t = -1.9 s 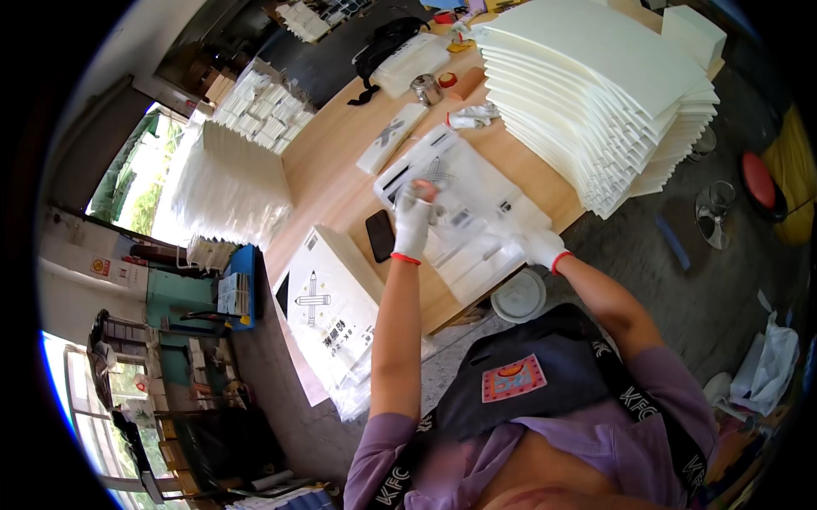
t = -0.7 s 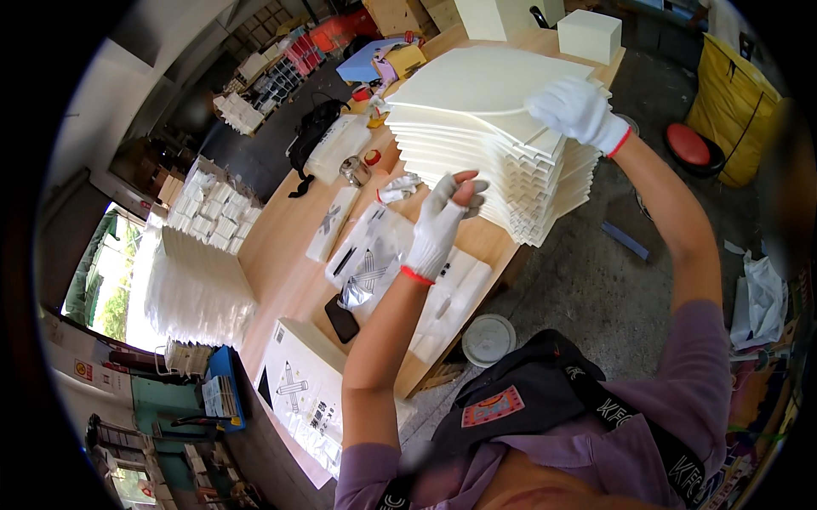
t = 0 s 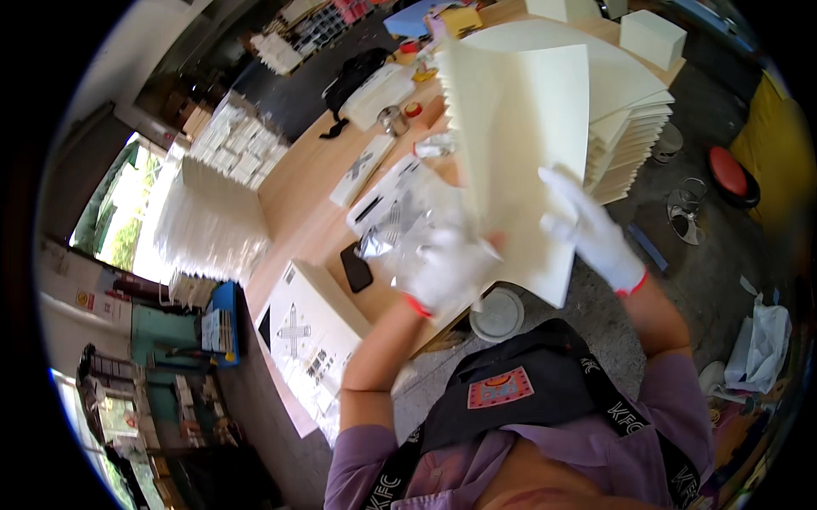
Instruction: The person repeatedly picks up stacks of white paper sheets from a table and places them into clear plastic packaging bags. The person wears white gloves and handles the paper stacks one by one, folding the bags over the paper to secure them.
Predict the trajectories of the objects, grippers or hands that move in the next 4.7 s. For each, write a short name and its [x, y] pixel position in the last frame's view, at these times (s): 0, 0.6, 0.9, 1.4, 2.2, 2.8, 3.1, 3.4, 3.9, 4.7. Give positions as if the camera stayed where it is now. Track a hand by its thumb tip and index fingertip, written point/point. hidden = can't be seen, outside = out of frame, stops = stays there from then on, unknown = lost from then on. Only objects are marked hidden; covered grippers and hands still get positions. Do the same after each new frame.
clear printed plastic bag: [402, 223] [401, 229] [426, 238] [418, 248] [442, 278] [434, 272] [311, 318] [308, 336] stops
bundle of white paper sheets: [523, 159] [485, 269] [477, 259] [458, 271] [447, 278] [438, 271] [314, 317] [309, 336] stops
clear printed plastic bag: hidden hidden hidden hidden [399, 200] [399, 200] [399, 200] [399, 200] [426, 228] [428, 220]
left hand: [497, 242]/[479, 202] [439, 267]/[431, 245] [495, 319]/[500, 314] [470, 296]/[476, 287] [455, 365]/[446, 368] [426, 333]/[417, 330] [313, 398]/[310, 392] [323, 405]/[310, 402] [466, 276]/[458, 269] [384, 208]/[380, 198]
right hand: [547, 220]/[546, 175] [540, 302]/[547, 288] [493, 257]/[485, 259] [492, 309]/[486, 287] [545, 326]/[552, 324] [512, 291]/[503, 290] [405, 323]/[407, 329] [374, 353]/[392, 346] [483, 337]/[495, 339] [471, 259]/[483, 256]

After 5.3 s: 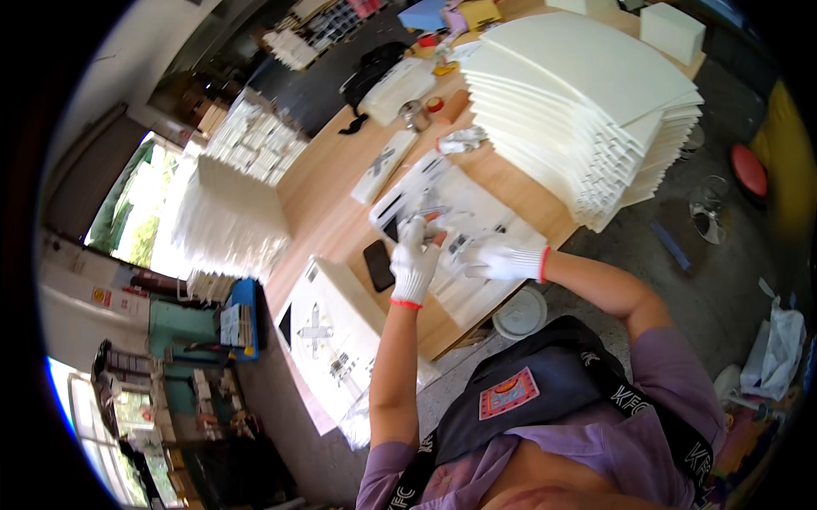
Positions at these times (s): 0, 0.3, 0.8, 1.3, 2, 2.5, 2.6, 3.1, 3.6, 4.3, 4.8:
clear printed plastic bag: [440, 223] [443, 224] [443, 224] [443, 224] [430, 245] [443, 239] [437, 247] [448, 256] [467, 277] [450, 272] [451, 277]
bundle of white paper sheets: [587, 61] [582, 58] [591, 86] [561, 154] [531, 282] [491, 251] [486, 258] [485, 293] [474, 276] [452, 269] [452, 272]
left hand: [439, 233]/[431, 215] [466, 207]/[447, 180] [543, 112]/[557, 112] [548, 243]/[513, 185] [490, 296]/[496, 287] [526, 276]/[542, 255] [496, 272]/[498, 259] [451, 332]/[444, 338] [458, 357]/[452, 361] [489, 365]/[487, 355] [530, 349]/[528, 356]
right hand: [471, 270]/[466, 262] [613, 136]/[614, 117] [590, 174]/[588, 152] [572, 231]/[574, 178] [552, 286]/[558, 286] [496, 265]/[489, 259] [503, 287]/[499, 273] [530, 271]/[539, 269] [563, 304]/[572, 305] [510, 282]/[507, 288] [515, 278]/[512, 284]

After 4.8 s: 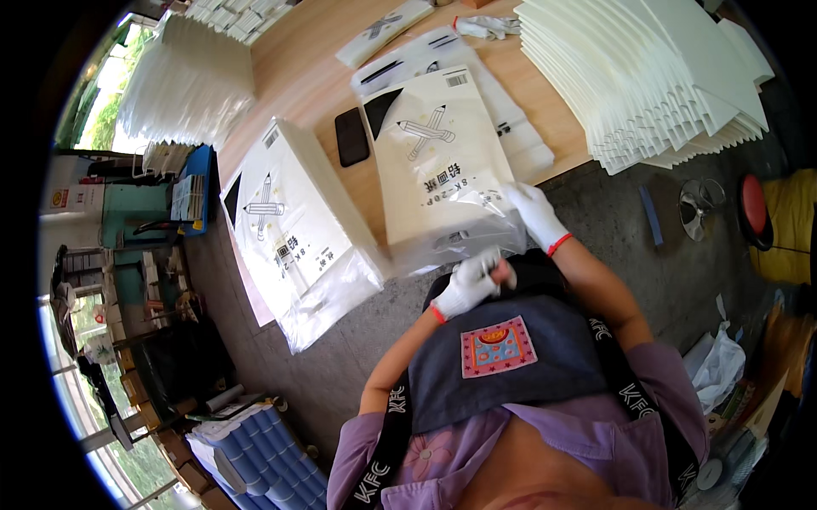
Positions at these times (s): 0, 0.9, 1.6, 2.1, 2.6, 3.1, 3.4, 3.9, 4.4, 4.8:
clear printed plastic bag: [438, 166] [262, 204] [280, 225] stops
bundle of white paper sheets: [438, 159] [263, 202] [280, 225] stops
clear printed plastic bag: [492, 99] [492, 99] [492, 99] [449, 111] [460, 104] [482, 90] [558, 115] [558, 115] [558, 115] [466, 113]
bundle of white paper sheets: hidden hidden hidden hidden hidden [691, 34] [688, 29] [673, 71] [628, 97] [520, 189]
left hand: [507, 271]/[503, 278] [243, 315]/[253, 310] [448, 194]/[445, 186] [465, 154]/[465, 158] [433, 99]/[435, 84] [461, 134]/[447, 90] [520, 78]/[508, 39] [602, 55]/[611, 61] [590, 228]/[594, 160] [439, 138]/[435, 121]
right hand: [507, 187]/[500, 192] [370, 221]/[374, 230] [472, 255]/[468, 254] [501, 197]/[493, 201] [491, 158]/[494, 163] [479, 162]/[478, 153] [685, 82]/[692, 71] [674, 139]/[699, 87] [592, 176]/[599, 147] [578, 237]/[589, 231]

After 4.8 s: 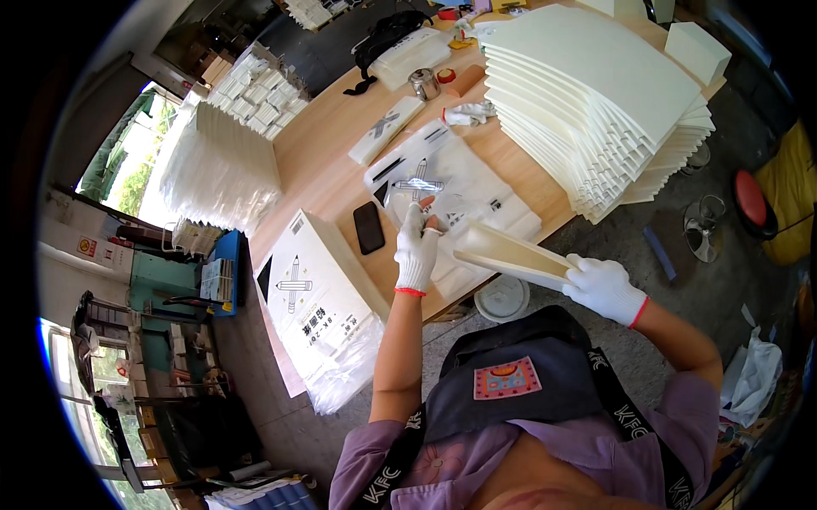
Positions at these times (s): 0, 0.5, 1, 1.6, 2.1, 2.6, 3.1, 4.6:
clear printed plastic bag: [440, 198] [422, 219] [459, 197] [448, 214] [466, 257] [469, 239] [287, 284] [313, 298]
bundle of white paper sheets: [513, 255] [488, 244] [495, 216] [483, 260] [470, 259] [471, 235] [289, 284] [313, 298]
clear printed plastic bag: hidden hidden hidden hidden [417, 164] [417, 164] [417, 164] [448, 188]
left hand: [438, 221]/[434, 207] [508, 265]/[522, 248] [522, 245]/[545, 226] [442, 298]/[435, 296] [457, 347]/[449, 348] [456, 315]/[459, 312] [271, 376]/[282, 379] [414, 176]/[406, 169]
right hand: [569, 285]/[579, 278] [510, 260]/[507, 251] [496, 240]/[494, 221] [539, 250]/[546, 249] [554, 319]/[562, 321] [553, 257]/[552, 265] [365, 289]/[373, 299] [494, 228]/[506, 241]

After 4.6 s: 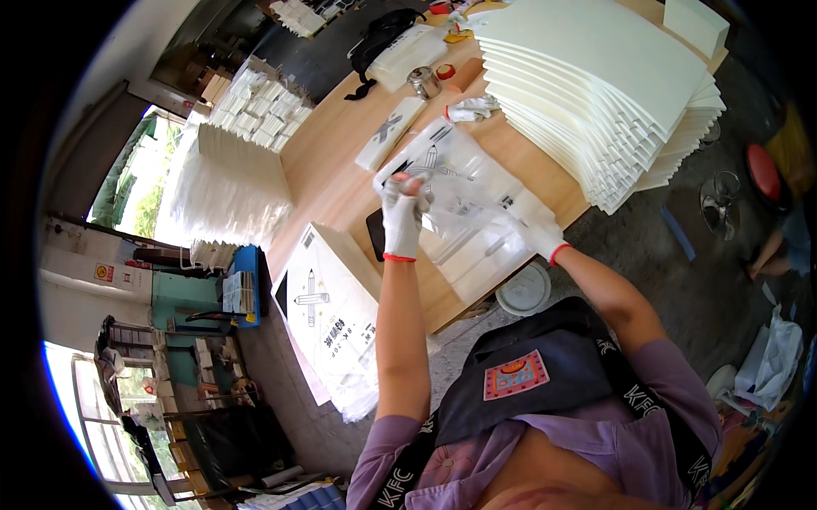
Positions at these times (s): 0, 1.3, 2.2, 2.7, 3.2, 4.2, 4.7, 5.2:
clear printed plastic bag: [453, 194] [449, 191] [449, 191] [451, 208] [469, 193] [489, 268] [487, 246] [310, 317]
bundle of white paper sheets: [594, 54] [608, 48] [554, 199] [512, 241] [503, 210] [490, 268] [487, 244] [309, 315]
left hand: [417, 184]/[409, 177] [569, 112]/[585, 114] [473, 223]/[430, 189] [505, 272]/[510, 254] [544, 249]/[562, 231] [483, 357]/[472, 361] [466, 321]/[465, 320] [305, 387]/[299, 382]
right hand: [506, 226]/[519, 238] [647, 136]/[644, 117] [581, 255]/[583, 242] [529, 236]/[524, 236] [506, 240]/[504, 221] [575, 330]/[584, 328] [570, 268]/[568, 270] [384, 311]/[398, 313]

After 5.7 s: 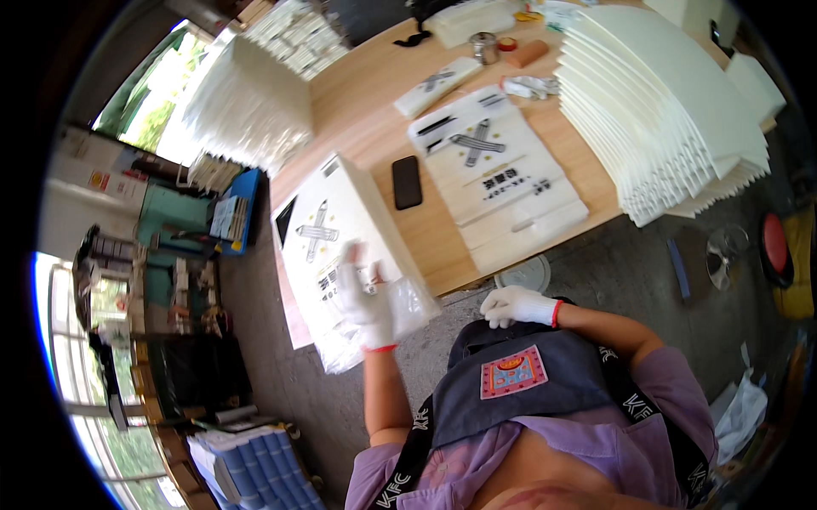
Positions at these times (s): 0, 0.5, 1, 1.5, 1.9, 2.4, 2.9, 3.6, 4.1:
clear printed plastic bag: [493, 170] [491, 170] [498, 164] [499, 150] [548, 154] [548, 154] [548, 154] [505, 159] [494, 175]
bundle of white paper sheets: hidden hidden hidden [679, 73] [679, 73] [697, 71] [621, 150] [555, 243] [522, 213]
left hand: [383, 270]/[366, 250] [512, 222]/[512, 219] [486, 160]/[486, 163] [502, 162]/[504, 152] [511, 165]/[495, 122] [640, 112]/[649, 122] [559, 185]/[561, 148] [513, 217]/[521, 200] [542, 241]/[564, 232]
right hand: [488, 315]/[486, 313] [528, 292]/[523, 292] [526, 188]/[526, 195] [494, 187]/[493, 183] [599, 213]/[595, 196] [707, 151]/[711, 135] [674, 221]/[671, 177] [589, 272]/[597, 272] [540, 232]/[541, 222]

